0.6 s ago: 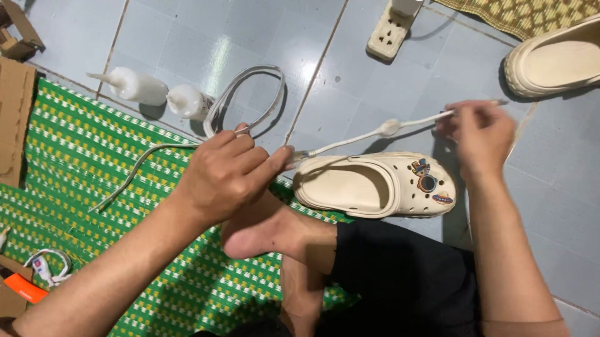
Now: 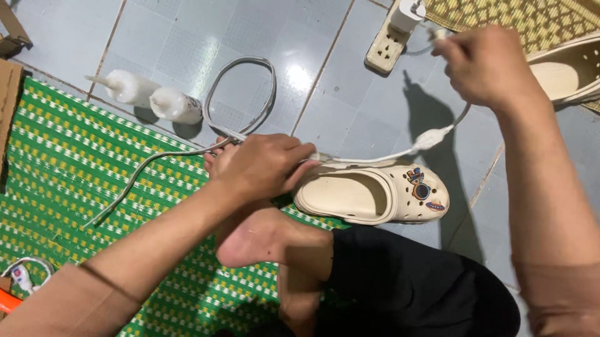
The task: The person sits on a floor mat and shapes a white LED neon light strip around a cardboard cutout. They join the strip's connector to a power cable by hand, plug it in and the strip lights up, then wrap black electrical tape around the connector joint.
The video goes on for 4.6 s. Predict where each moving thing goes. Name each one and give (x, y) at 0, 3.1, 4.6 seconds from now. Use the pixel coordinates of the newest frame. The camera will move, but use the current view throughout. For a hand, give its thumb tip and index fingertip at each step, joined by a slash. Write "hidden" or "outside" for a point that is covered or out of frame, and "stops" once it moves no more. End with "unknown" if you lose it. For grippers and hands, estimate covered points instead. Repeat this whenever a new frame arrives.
white LED light strip: (234, 66) (237, 86) (245, 71)
white power cable with plug: (429, 139) (435, 126) (473, 87)
left hand: (313, 160)/(303, 155) (307, 153)/(293, 151) (302, 147)/(298, 160)
right hand: (444, 47)/(445, 46) (399, 86)/(407, 91) (370, 135)/(367, 130)

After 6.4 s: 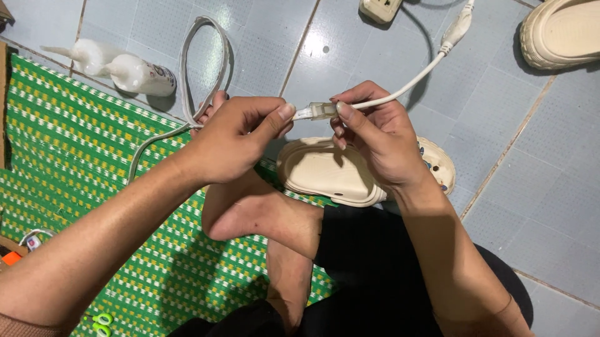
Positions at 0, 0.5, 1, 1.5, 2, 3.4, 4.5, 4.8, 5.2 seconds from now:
white LED light strip: (202, 22) (197, 29) (196, 30) (182, 29) (162, 29) outside outside outside (280, 14)
white power cable with plug: (457, 28) (451, 29) (451, 33) (446, 32) (443, 16) (453, 10) (486, 15) (478, 32) (478, 57)
cream power strip: (381, 7) (381, 7) (381, 7) (381, 7) (381, 7) (381, 7) (381, 7) outside outside
left hand: (286, 108)/(273, 146) (288, 113)/(263, 150) (288, 108)/(267, 146) (283, 111)/(253, 141) (275, 114)/(255, 136) (306, 94)/(299, 55) (333, 56)/(352, 7) (363, 38)/outside (360, 46)/(406, 3)
right hand: (344, 109)/(340, 102) (338, 104)/(336, 99) (341, 99)/(338, 94) (337, 98)/(335, 95) (328, 97)/(328, 93) outside outside outside outside

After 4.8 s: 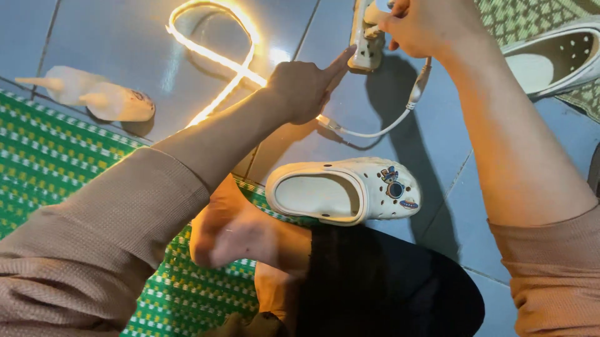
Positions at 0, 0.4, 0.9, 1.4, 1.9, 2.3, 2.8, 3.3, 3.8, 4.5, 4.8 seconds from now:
white LED light strip: (214, 9) (256, 70) (186, 113) hidden hidden hidden hidden outside outside outside outside
white power cable with plug: (420, 86) (422, 103) (423, 129) (329, 184) outside outside outside outside outside outside outside
cream power strip: (367, 37) (371, 61) (349, 97) (349, 97) (349, 97) hidden hidden hidden hidden hidden hidden
left hand: (328, 89)/(349, 46) (327, 96)/(361, 64) (310, 128)/(293, 135) unknown
right hand: (387, 22)/(398, 37) (395, 39)/(396, 45) (398, 93)/(405, 81) outside unknown

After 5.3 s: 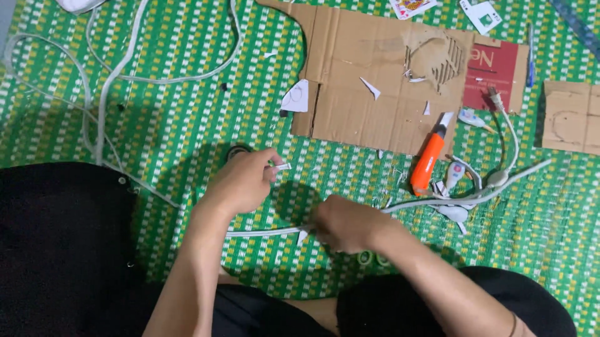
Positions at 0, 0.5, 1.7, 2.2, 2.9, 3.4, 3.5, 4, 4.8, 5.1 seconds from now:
white LED light strip: (272, 232) (277, 240) (280, 247) (281, 251) (305, 253) (320, 253) (321, 253) (306, 256) (299, 264) (312, 262)
black electrical tape roll: (238, 153) (238, 153) (239, 159) (311, 175) (364, 192) (373, 184) (371, 184) (359, 179) (355, 175) (362, 176)
left hand: (265, 171)/(276, 171) (281, 173)/(289, 164) (287, 177)/(272, 165) (320, 190)/(304, 163) (357, 171)/(360, 168) (364, 196)/(366, 168) (370, 200)/(367, 164) (360, 181)/(357, 163) (340, 163)/(349, 159) (363, 176)/(360, 154)
right hand: (324, 238)/(333, 241) (323, 187)/(309, 133) (334, 169)/(330, 149) (332, 183)/(330, 162) (355, 182)/(352, 196) (366, 177)/(355, 193) (364, 180)/(353, 193) (375, 171)/(354, 153) (366, 168)/(359, 190) (378, 151)/(361, 188)

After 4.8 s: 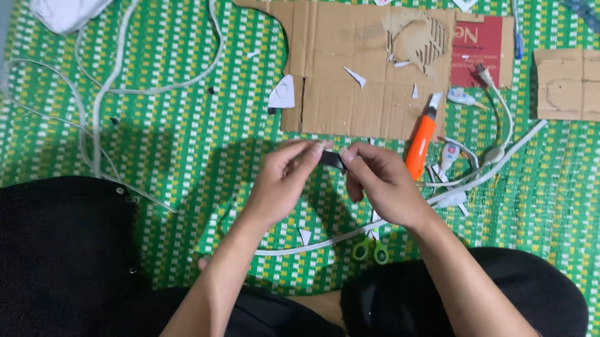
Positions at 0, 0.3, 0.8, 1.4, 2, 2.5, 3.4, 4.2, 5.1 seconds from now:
white LED light strip: (286, 251) (297, 247) (297, 247) (297, 244) (303, 244) (304, 243) (296, 241) (299, 236) (304, 233)
black electrical tape roll: (332, 159) (339, 159) (340, 172) (341, 175) (341, 171) (342, 175) (325, 156) (323, 155) (332, 153)
left hand: (319, 150)/(331, 146) (341, 160)/(338, 139) (341, 159)/(331, 148) (344, 165)/(331, 155) (346, 166)/(331, 151) (342, 162)/(332, 160) (317, 149)/(316, 146) (321, 148)/(317, 145) (326, 148)/(323, 142)
right hand: (347, 153)/(343, 176) (359, 135)/(346, 174) (355, 147)/(346, 175) (355, 144)/(346, 178) (352, 147)/(343, 182) (349, 149)/(340, 186) unknown

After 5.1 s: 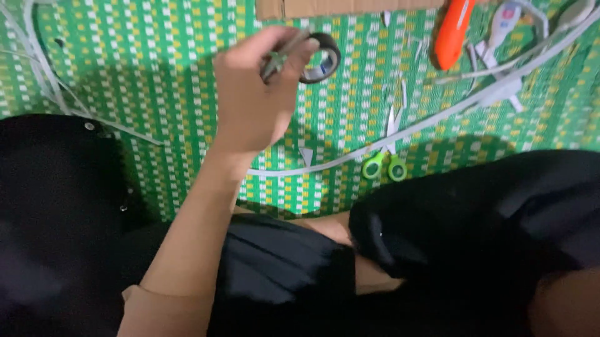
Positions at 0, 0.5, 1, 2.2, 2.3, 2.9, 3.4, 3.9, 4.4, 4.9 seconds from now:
white LED light strip: (291, 172) (274, 194) (281, 196) (281, 193) (282, 194) (282, 193) (282, 192) (287, 262) outside hidden
black electrical tape roll: (318, 58) (322, 66) (348, 73) (326, 60) (322, 63) (326, 64) (338, 67) (349, 138) outside hidden
left hand: (308, 49)/(303, 41) (305, 72)/(314, 58) (336, 112)/(335, 65) (313, 70)/(298, 30) (310, 68)/(292, 34) (289, 66)/(295, 35) (303, 86)/(307, 35) (311, 176)/(304, 145) outside unknown

